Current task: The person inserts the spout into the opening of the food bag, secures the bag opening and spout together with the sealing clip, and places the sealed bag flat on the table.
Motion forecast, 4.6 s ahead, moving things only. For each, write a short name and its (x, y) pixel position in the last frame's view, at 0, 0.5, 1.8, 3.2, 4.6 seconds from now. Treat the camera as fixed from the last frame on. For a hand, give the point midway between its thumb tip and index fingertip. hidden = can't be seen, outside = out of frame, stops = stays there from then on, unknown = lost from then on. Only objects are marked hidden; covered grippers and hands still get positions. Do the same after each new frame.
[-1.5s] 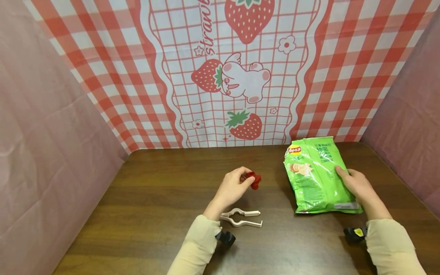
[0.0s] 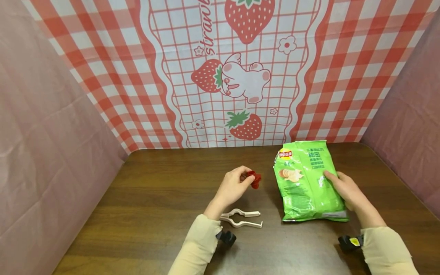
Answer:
green chip bag: (309, 182) (306, 184) (299, 187) (296, 190) (293, 191)
red spout: (254, 179) (254, 179) (256, 176) (256, 170) (256, 164)
left hand: (258, 175) (257, 176) (259, 173) (258, 165) (259, 160)
right hand: (329, 172) (326, 172) (318, 174) (316, 177) (311, 177)

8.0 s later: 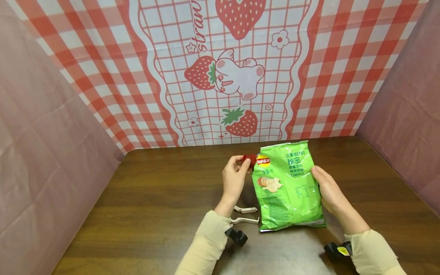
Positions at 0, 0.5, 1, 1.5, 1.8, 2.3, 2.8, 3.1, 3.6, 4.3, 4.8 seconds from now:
right hand: (312, 166) (310, 168) (311, 167) (309, 168) (308, 168) (306, 168) (307, 168) (307, 168) (306, 167) (305, 166) (309, 147)

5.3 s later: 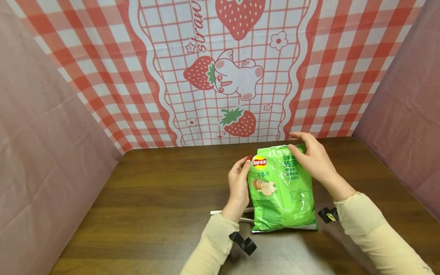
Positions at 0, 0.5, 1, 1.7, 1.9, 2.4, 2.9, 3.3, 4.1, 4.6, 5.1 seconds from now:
right hand: (293, 140) (273, 146) (263, 154) (261, 156) (260, 157) (258, 159) (261, 160) stops

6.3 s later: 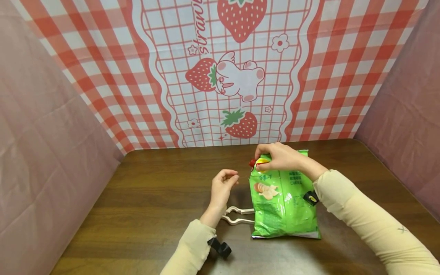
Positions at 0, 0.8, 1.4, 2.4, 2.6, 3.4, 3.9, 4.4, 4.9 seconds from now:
white sealing clip: (236, 215) (236, 215) (236, 215) (235, 215) (235, 215) (233, 210) (232, 210) (230, 202) (227, 193)
left hand: (241, 174) (237, 188) (237, 197) (232, 210) (232, 211) (232, 213) (231, 214) (231, 205) (230, 197)

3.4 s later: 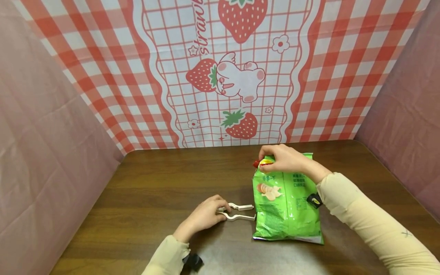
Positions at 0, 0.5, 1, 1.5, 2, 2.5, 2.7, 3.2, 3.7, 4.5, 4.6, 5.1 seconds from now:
red spout: (256, 163) (257, 164) (257, 164) (256, 165) (254, 165) (254, 165) (254, 164) (252, 165) (251, 166) (248, 168) (248, 168) (248, 171)
white sealing clip: (234, 212) (233, 210) (233, 203) (231, 193) (239, 186) (241, 187) (241, 187) (247, 185) (251, 183) (250, 180) (251, 180) (252, 176)
left hand: (232, 214) (231, 214) (231, 206) (230, 198) (238, 193) (242, 192) (242, 191) (249, 189) (252, 187) (250, 179) (251, 177) (254, 176)

